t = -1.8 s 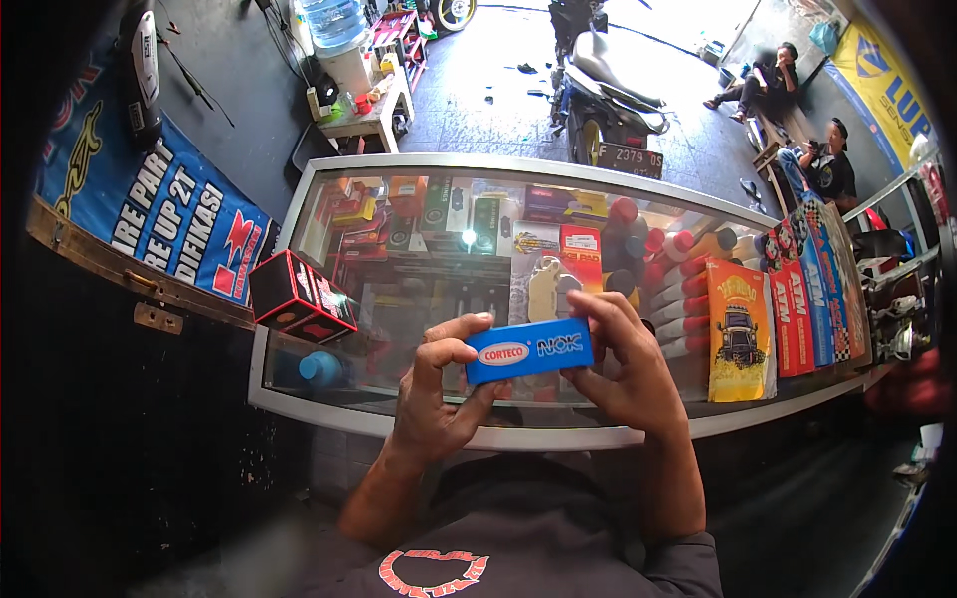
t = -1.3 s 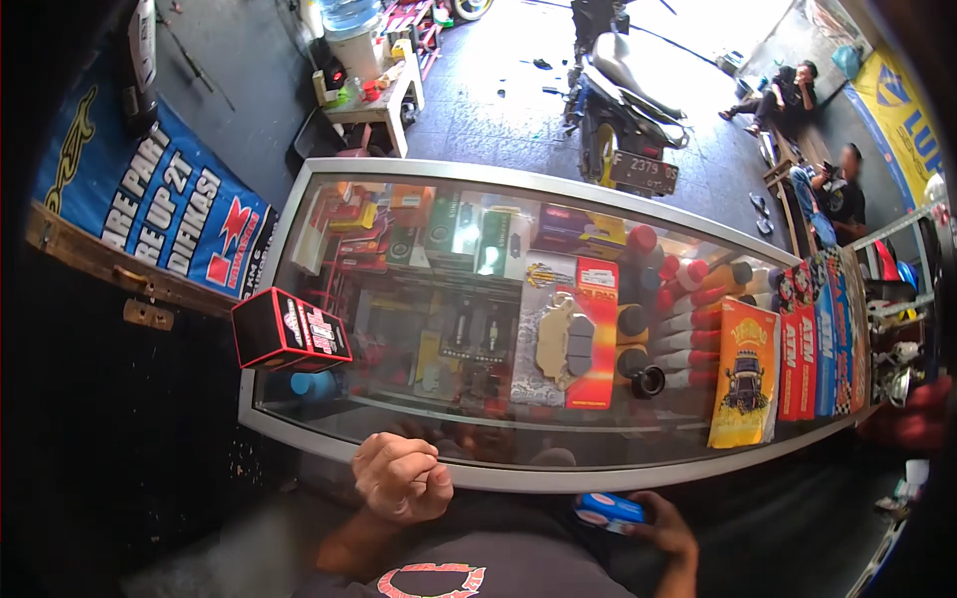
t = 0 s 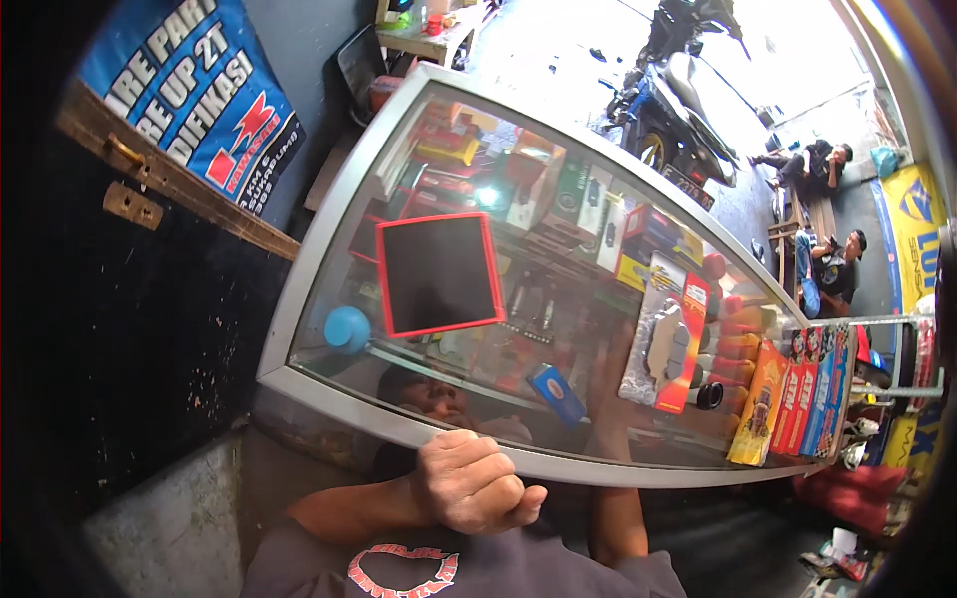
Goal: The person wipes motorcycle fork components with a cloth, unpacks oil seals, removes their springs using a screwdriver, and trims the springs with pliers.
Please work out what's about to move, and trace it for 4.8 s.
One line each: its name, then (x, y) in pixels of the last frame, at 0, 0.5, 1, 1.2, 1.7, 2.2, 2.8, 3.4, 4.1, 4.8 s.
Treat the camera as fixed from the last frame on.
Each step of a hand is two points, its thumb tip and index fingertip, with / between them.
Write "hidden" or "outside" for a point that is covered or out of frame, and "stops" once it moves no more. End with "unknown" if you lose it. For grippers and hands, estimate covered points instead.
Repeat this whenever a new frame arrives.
blue NOK oil seal box: (558, 395) (558, 395) (558, 395) (558, 395) (575, 379) (626, 227) stops
red and black carton: (438, 274) (438, 274) (438, 274) (438, 274) (438, 274) (438, 274) (438, 274) (438, 274) (481, 311) (469, 218)
left hand: (544, 482)/(500, 486) (545, 477)/(504, 481) (543, 477)/(507, 482) (546, 474)/(506, 483) (545, 483)/(505, 484) (540, 473)/(498, 482) (499, 460)/(478, 453) (421, 356)/(366, 295) (267, 289)/(297, 252) (413, 146)/(506, 107)
right hand: (595, 354)/(624, 333) (606, 301)/(633, 279) (606, 295)/(634, 273) (602, 304)/(631, 282) (548, 399)/(575, 374) (565, 323)/(597, 306) (675, 442)/(702, 407) (752, 379)/(739, 368) (633, 391)/(633, 377) (413, 209)/(484, 217)

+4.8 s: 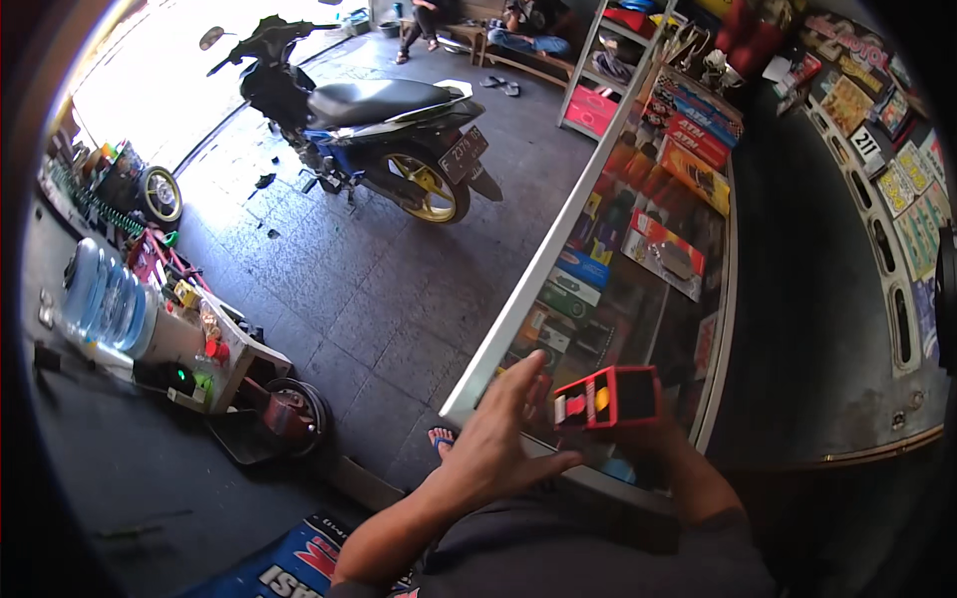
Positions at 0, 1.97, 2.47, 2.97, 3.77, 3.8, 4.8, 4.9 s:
red and black carton: (606, 399) (200, 165) (172, 169) (145, 167) (133, 157) (132, 159) (137, 177) (146, 183)
red brake pad blister pack: (665, 254) (231, 156) (176, 153) (151, 157) (144, 150) (144, 150) (135, 191) (137, 189)
left hand: (571, 440)/(549, 367) (209, 163)/(216, 166) (171, 172)/(177, 180) (145, 164)/(148, 175) (127, 158)/(127, 171) (127, 159)/(127, 171) (124, 164)/(123, 180) (140, 180)/(142, 204)
right hand: (586, 437)/(588, 387) (234, 160)/(234, 168) (175, 156)/(178, 176) (150, 160)/(154, 174) (136, 152)/(137, 168) (135, 153)/(137, 169) (147, 172)/(150, 194) (149, 172)/(151, 193)

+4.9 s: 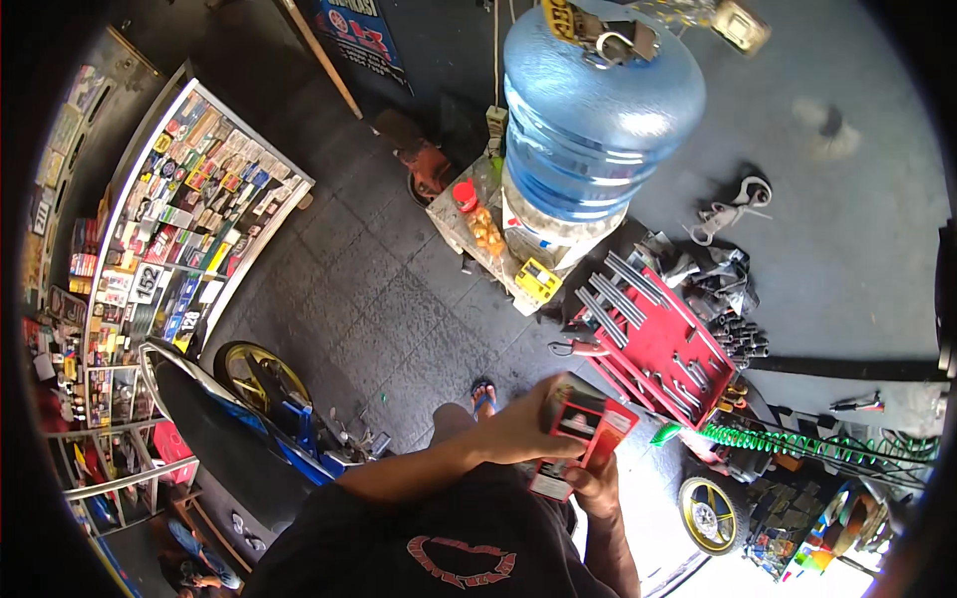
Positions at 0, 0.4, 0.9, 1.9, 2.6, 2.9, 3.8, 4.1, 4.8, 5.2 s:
red and black carton: (567, 440) (441, 348) (421, 298) (402, 320) (402, 324) (402, 320) (385, 316) (382, 322) (369, 315) (350, 309)
red brake pad blister pack: (610, 435) (474, 342) (461, 298) (434, 320) (436, 328) (436, 322) (417, 317) (413, 322) (401, 312) (382, 306)
black oil seal rings: hidden hidden hidden (401, 337) (399, 341) (399, 336) (379, 333) (377, 339) (365, 331) (347, 326)
wooden skewer with fried snack: hidden hidden hidden hidden (511, 292) (516, 286) (446, 328) (435, 334) (484, 291) (466, 324)
left hand: (580, 445)/(576, 386) (412, 337)/(455, 326) (420, 294)/(443, 294) (389, 306)/(414, 307) (385, 307)/(411, 308) (387, 303)/(414, 304) (368, 301)/(392, 297) (364, 309)/(389, 303) (350, 301)/(378, 296) (327, 291)/(357, 285)
right hand: (566, 472)/(568, 427) (496, 334)/(493, 338) (416, 318)/(413, 295) (511, 292)/(508, 293) (514, 301)/(510, 302) (516, 311)/(510, 310) (466, 312)/(451, 320) (459, 318)/(444, 324) (492, 313)/(482, 313) (478, 360)/(470, 353)

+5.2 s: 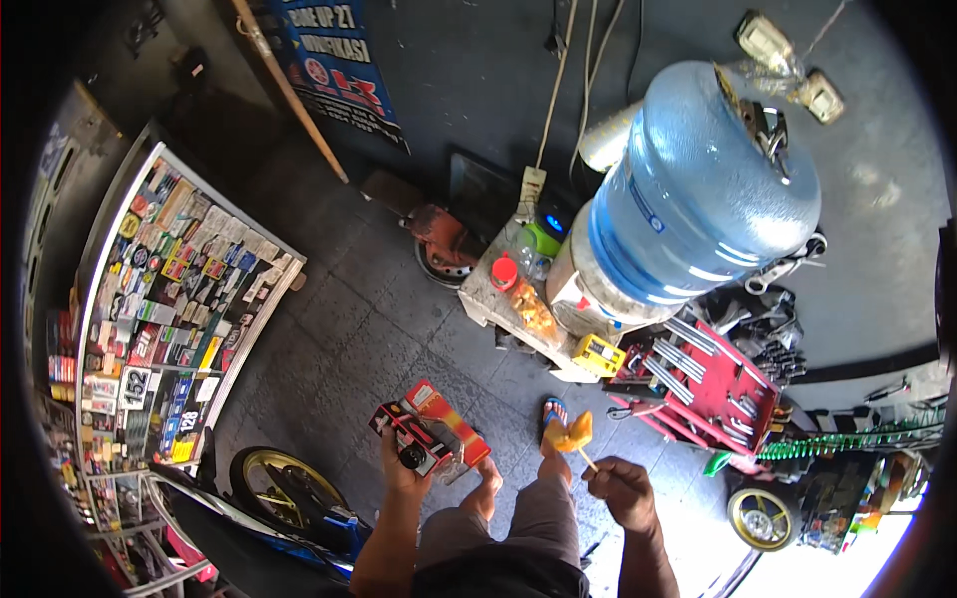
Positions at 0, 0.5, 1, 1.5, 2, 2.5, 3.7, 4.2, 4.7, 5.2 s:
red and black carton: (411, 437) (411, 432) (407, 430) (396, 427) (412, 434) (421, 423) (433, 442) (598, 475) (793, 550) outside
red brake pad blister pack: (449, 426) (455, 417) (450, 414) (437, 411) (446, 432) (452, 424) (460, 438) (599, 482) (767, 559) outside
black oil seal rings: (413, 456) (416, 439) (409, 433) (391, 429) (398, 475) (401, 478) (392, 473) (497, 458) (767, 534) outside
wooden skewer with fried snack: (574, 440) (580, 533) outside outside (576, 384) (553, 350) hidden hidden hidden hidden
left hand: (378, 421)/(410, 406) (383, 409)/(420, 398) (376, 405)/(409, 392) (365, 400)/(398, 388) (383, 425)/(411, 413) (391, 415)/(422, 406) (402, 427)/(430, 420) (556, 432)/(574, 426) (797, 513)/(781, 516) outside
right hand: (597, 474)/(587, 470) (620, 545)/(603, 537) outside outside (582, 392)/(582, 393) (559, 355)/(559, 355) (543, 364)/(556, 374) (493, 586)/(495, 582) (608, 597)/(592, 597) outside

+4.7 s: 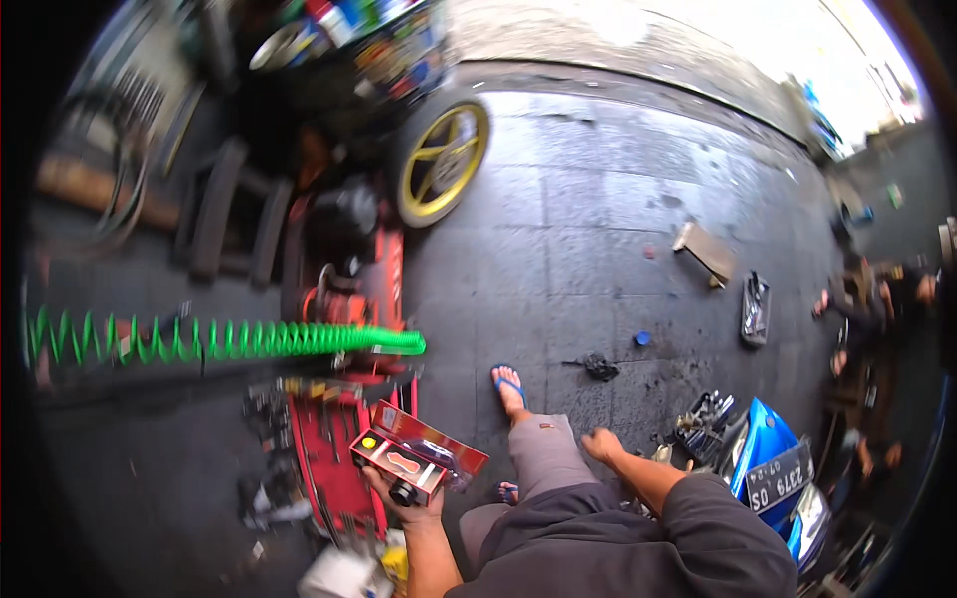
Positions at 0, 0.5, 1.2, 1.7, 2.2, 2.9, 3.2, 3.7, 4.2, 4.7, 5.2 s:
red and black carton: (398, 463) (585, 249) (768, 290) (721, 332) (726, 350) stops
red brake pad blister pack: (435, 444) (632, 269) (772, 312) (723, 320) (728, 342) stops
black oil seal rings: (404, 492) (616, 272) (707, 339) (729, 357) (707, 355) hidden hidden hidden (733, 353) stops
left hand: (362, 465)/(383, 433) (584, 231)/(602, 249) (764, 291)/(757, 301) (726, 343)/(720, 339) (724, 357)/(724, 361) (716, 345)/(710, 342) (727, 353)/(729, 358) (725, 349)/(731, 360) (704, 315)/(705, 313) stops
right hand: (584, 434)/(593, 434) (633, 266)/(661, 234) (775, 291)/(782, 299) (728, 352)/(720, 361) (709, 351)/(706, 361) (726, 329)/(726, 345) (704, 324)/(697, 339) (717, 312)/(712, 331) (719, 308)/(717, 326) (711, 304)/(707, 314) (715, 315)/(713, 317)

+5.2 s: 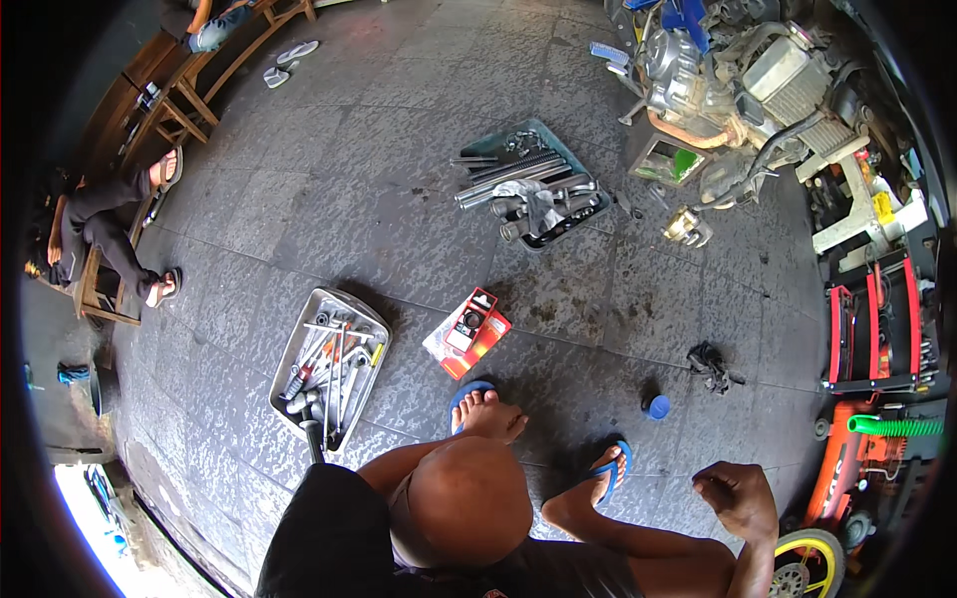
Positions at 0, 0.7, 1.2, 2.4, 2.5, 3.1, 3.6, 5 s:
grey wiping cloth: (528, 202) (528, 202) (528, 202) (520, 191) (517, 192) (587, 349) (603, 346) (622, 385)
grey outer fork tube: (549, 220) (549, 220) (549, 220) (549, 220) (549, 220) (549, 220) (549, 220) (637, 321)
left hand: (524, 417)/(516, 411) (520, 383)/(508, 387) (487, 395)/(488, 381) (536, 224)/(538, 206) (532, 217)/(534, 200) (651, 383)/(642, 379) (634, 435)/(648, 414) (590, 390)/(581, 392)
right hand: (698, 483)/(701, 479) (796, 535)/(791, 532) (801, 500)/(799, 491) (618, 460)/(620, 450) (615, 462)/(617, 453) (597, 351)/(583, 352) (587, 333)/(594, 323) (606, 339)/(598, 340)

